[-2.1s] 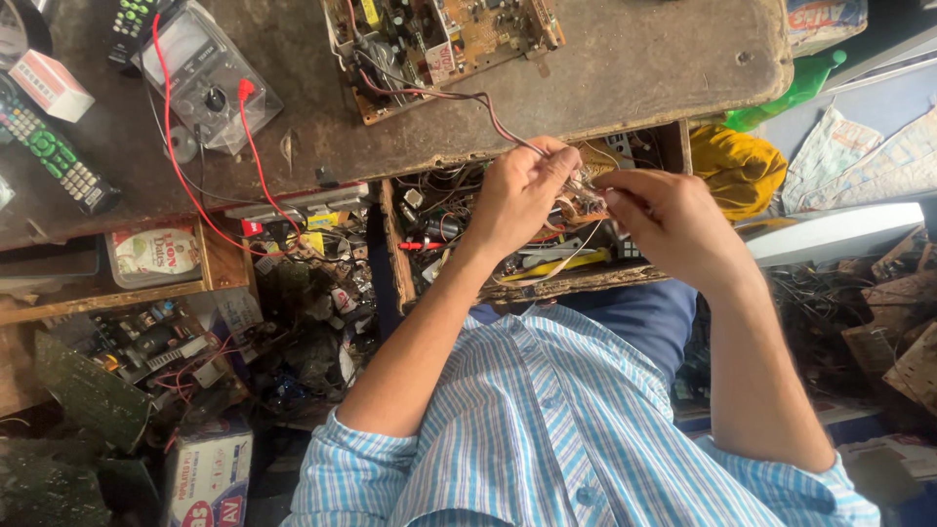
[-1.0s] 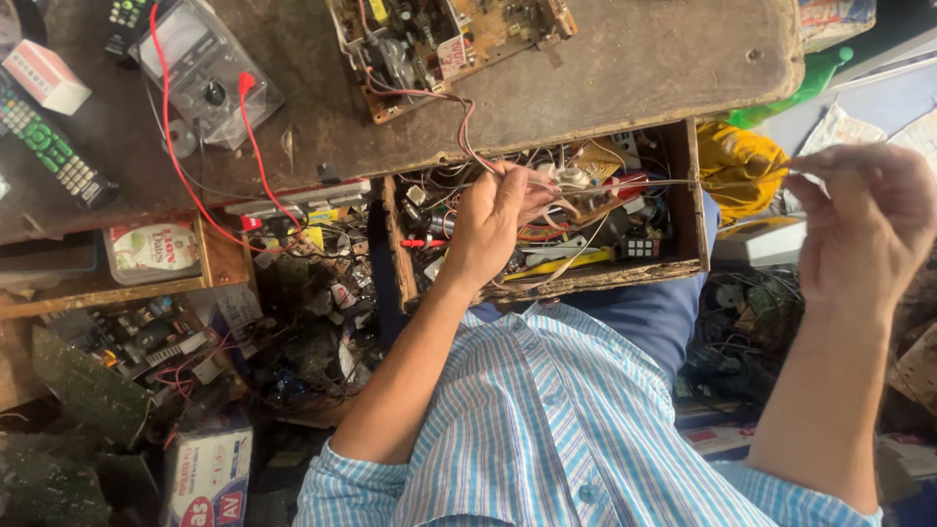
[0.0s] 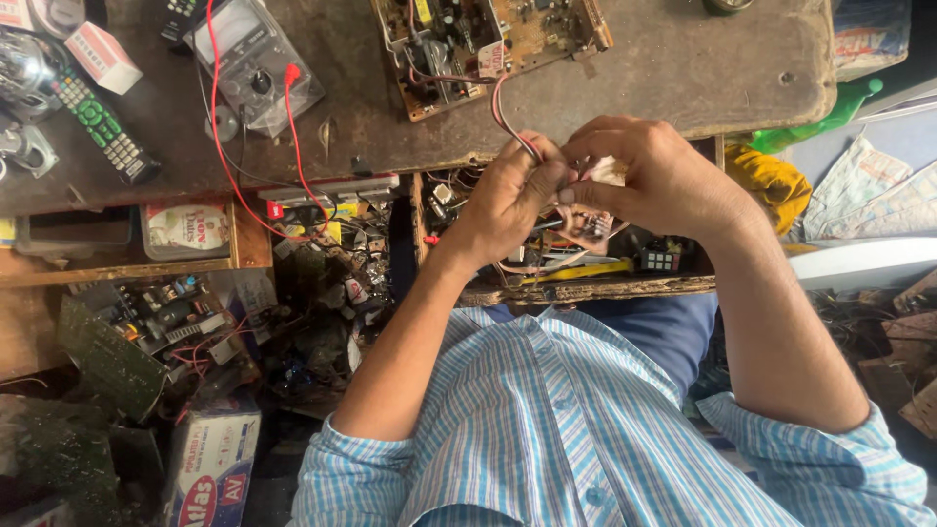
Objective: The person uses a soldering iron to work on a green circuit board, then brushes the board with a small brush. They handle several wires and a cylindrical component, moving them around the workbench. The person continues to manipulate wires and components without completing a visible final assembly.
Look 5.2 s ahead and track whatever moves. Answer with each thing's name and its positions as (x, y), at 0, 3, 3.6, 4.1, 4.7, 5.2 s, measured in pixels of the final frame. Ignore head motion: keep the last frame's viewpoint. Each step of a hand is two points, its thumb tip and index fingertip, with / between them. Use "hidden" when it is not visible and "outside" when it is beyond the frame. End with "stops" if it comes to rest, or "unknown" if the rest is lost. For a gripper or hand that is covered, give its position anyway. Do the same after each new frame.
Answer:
small circuit board with white socket and wires: (589, 212) (572, 232) (461, 242) (469, 242) (441, 251) (424, 246)
beige ribbon cable: (549, 266) (357, 217) (321, 176) hidden hidden hidden
thin dark wire with white connector: hidden (778, 187) (660, 222) (598, 229) hidden hidden
left hand: (560, 163)/(559, 177) (185, 237)/(178, 233) (205, 276)/(197, 271) (466, 205)/(431, 164) (415, 147)/(420, 160) (388, 129)/(408, 149)
right hand: (566, 199)/(562, 163) (922, 143)/(929, 168) (747, 96)/(762, 105) (610, 170)/(610, 136) (514, 94)/(513, 86) (490, 86)/(485, 74)

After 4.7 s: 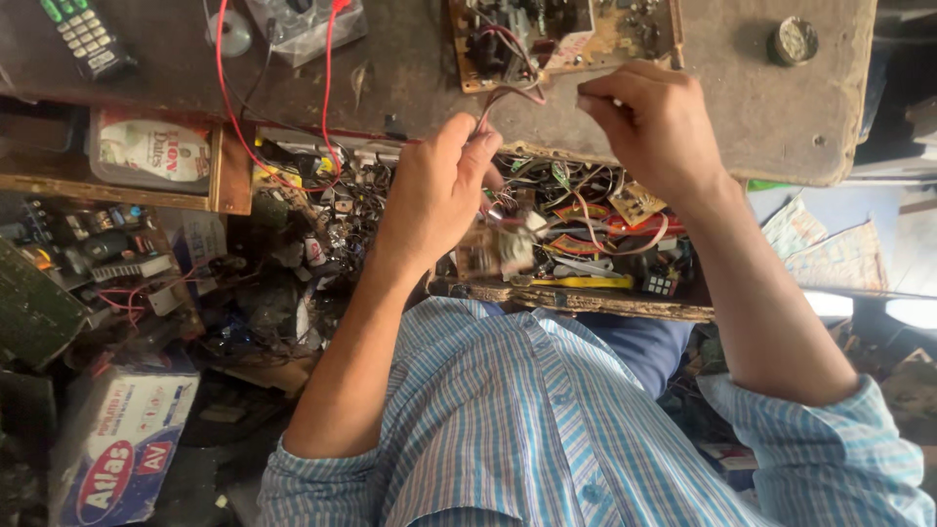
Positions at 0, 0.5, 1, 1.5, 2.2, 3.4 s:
small circuit board with white socket and wires: (495, 249) (482, 241) (482, 242) (484, 240) (489, 242) (583, 250)
left hand: (496, 135)/(490, 147) (476, 109)/(483, 134) (476, 122)/(479, 150) (483, 126)/(491, 144) (488, 127)/(496, 143) (529, 83)/(556, 109)
right hand: (593, 101)/(593, 92) (559, 84)/(558, 69) (565, 67)/(546, 56) (586, 59)/(570, 69) (594, 69)/(572, 65) (640, 256)/(699, 180)

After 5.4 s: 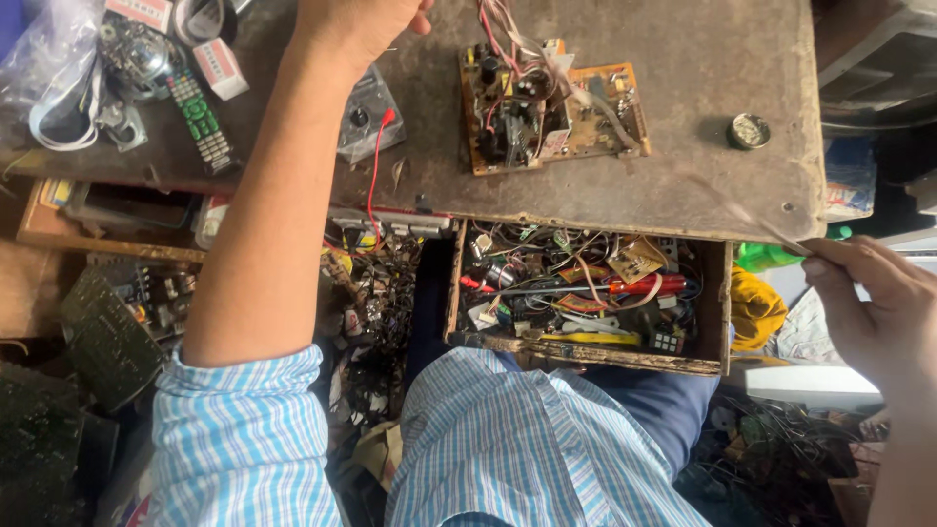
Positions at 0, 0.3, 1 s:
beige ribbon cable: (732, 209) (708, 182) (737, 149)
right hand: (811, 255)/(811, 246) (867, 232)/(868, 223) (706, 104)/(705, 94)

